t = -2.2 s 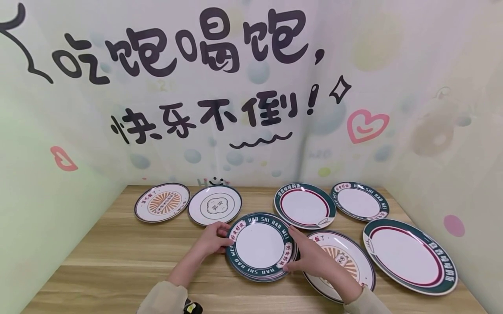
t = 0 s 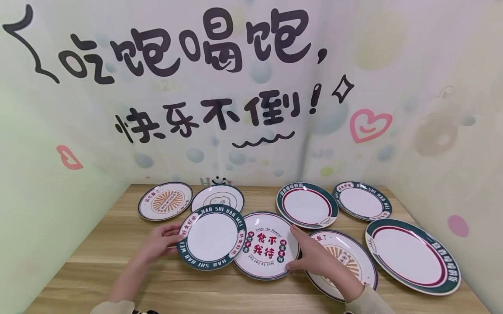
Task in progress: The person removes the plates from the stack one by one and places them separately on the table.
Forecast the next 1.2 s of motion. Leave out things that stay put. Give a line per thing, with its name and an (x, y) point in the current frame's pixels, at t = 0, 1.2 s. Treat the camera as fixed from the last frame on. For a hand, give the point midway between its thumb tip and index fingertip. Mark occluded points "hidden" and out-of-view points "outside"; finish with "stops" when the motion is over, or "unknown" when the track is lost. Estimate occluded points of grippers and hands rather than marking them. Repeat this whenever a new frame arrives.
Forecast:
white plate with green lettered rim: (212, 236) (176, 248)
left hand: (183, 230) (149, 240)

